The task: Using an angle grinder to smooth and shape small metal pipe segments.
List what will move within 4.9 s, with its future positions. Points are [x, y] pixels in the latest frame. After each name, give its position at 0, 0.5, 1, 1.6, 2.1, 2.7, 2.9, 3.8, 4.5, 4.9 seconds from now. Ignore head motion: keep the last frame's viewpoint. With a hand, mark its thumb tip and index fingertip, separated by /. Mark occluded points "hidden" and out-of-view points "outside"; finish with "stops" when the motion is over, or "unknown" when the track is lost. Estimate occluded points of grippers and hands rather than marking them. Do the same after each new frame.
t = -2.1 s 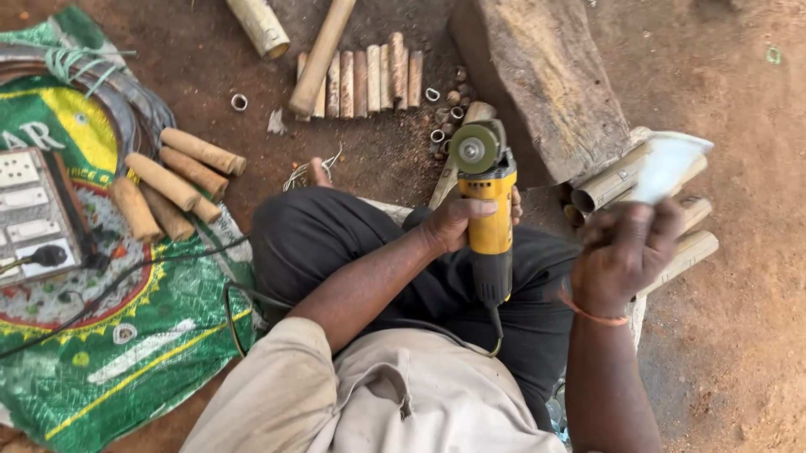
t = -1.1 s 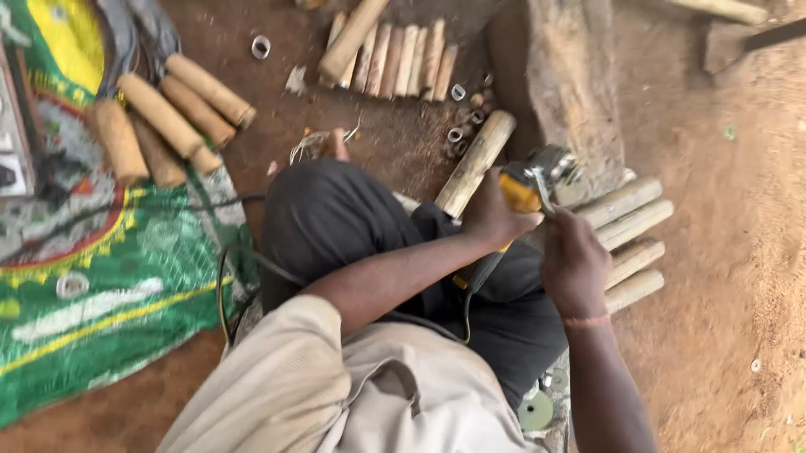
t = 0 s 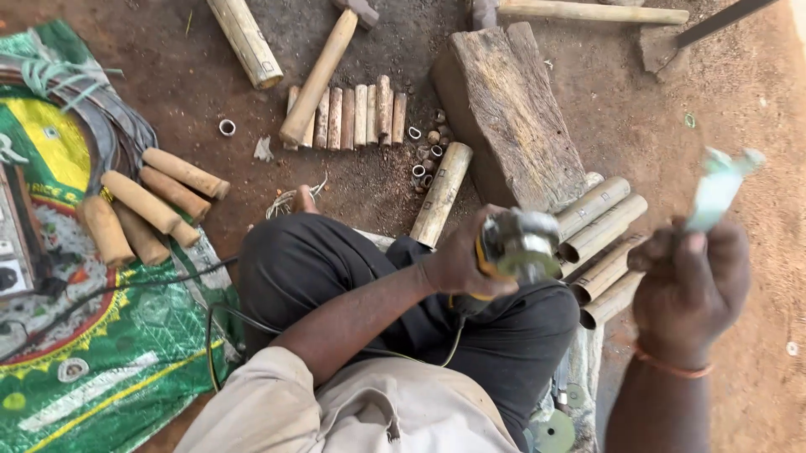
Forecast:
yellow and black angle grinder: [497, 258] [537, 324] [479, 255] [475, 257] [470, 264] [474, 264] [474, 262] [472, 256] [466, 259] [466, 261]
flat silver spanner: [713, 201] [588, 254] [531, 248] [530, 235] [485, 187] [520, 197] [508, 188] [502, 181] [490, 183] [501, 190]
left hand: [512, 291]/[516, 227] [545, 354]/[551, 275] [491, 235]/[485, 215] [491, 242]/[476, 196] [481, 240]/[471, 205] [493, 243]/[478, 203] [494, 244]/[484, 209] [481, 234]/[477, 198] [480, 232]/[473, 204] [487, 234]/[459, 201]
right hand: [652, 236]/[643, 236] [587, 283]/[580, 274] [531, 271]/[528, 268] [516, 254]/[518, 243] [466, 210]/[502, 186] [487, 218]/[515, 204] [483, 219]/[515, 195] [475, 214]/[511, 181] [463, 203]/[502, 197] [473, 216]/[506, 190]

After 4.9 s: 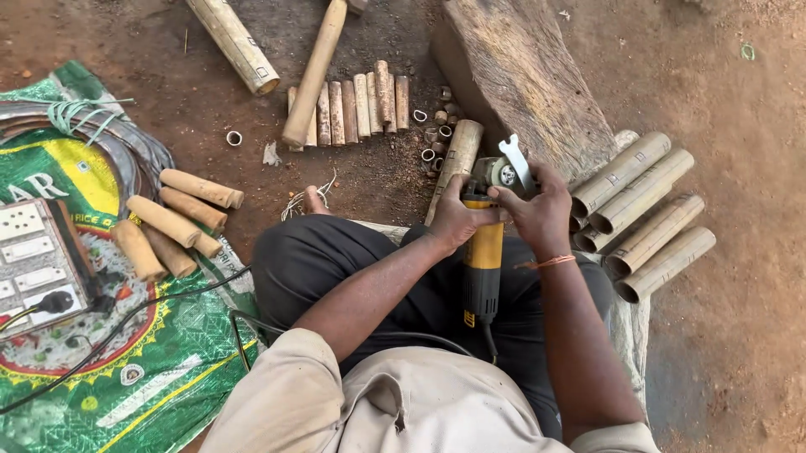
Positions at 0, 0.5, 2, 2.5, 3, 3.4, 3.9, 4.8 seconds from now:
yellow and black angle grinder: [485, 242] [481, 242] [478, 246] [467, 254] [457, 265] [466, 245] [472, 241] [474, 245]
flat silver spanner: [519, 164] [506, 161] [512, 210] [499, 223] [544, 239] [636, 281] hidden hidden
left hand: [505, 212]/[476, 178] [504, 217]/[484, 183] [502, 224]/[484, 188] [488, 236]/[477, 196] [475, 241]/[471, 206] [470, 224]/[468, 187] [486, 215]/[477, 185] [493, 218]/[483, 188]
right hand: [489, 194]/[526, 164] [495, 200]/[516, 157] [517, 226]/[503, 230] [496, 240]/[490, 252] [559, 254]/[550, 264] [624, 293]/[620, 294] [536, 204]/[542, 194] [523, 195]/[508, 159]

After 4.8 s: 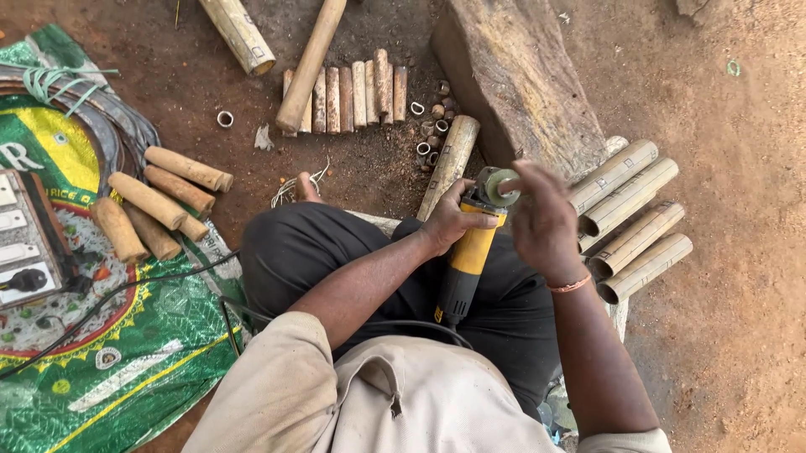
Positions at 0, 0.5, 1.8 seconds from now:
yellow and black angle grinder: [474, 245] [472, 241] [469, 218]
left hand: [495, 219]/[485, 187] [493, 217]/[483, 185] [475, 186]/[463, 164]
right hand: [531, 198]/[519, 161] [529, 204]/[546, 162] [391, 267]/[380, 200]

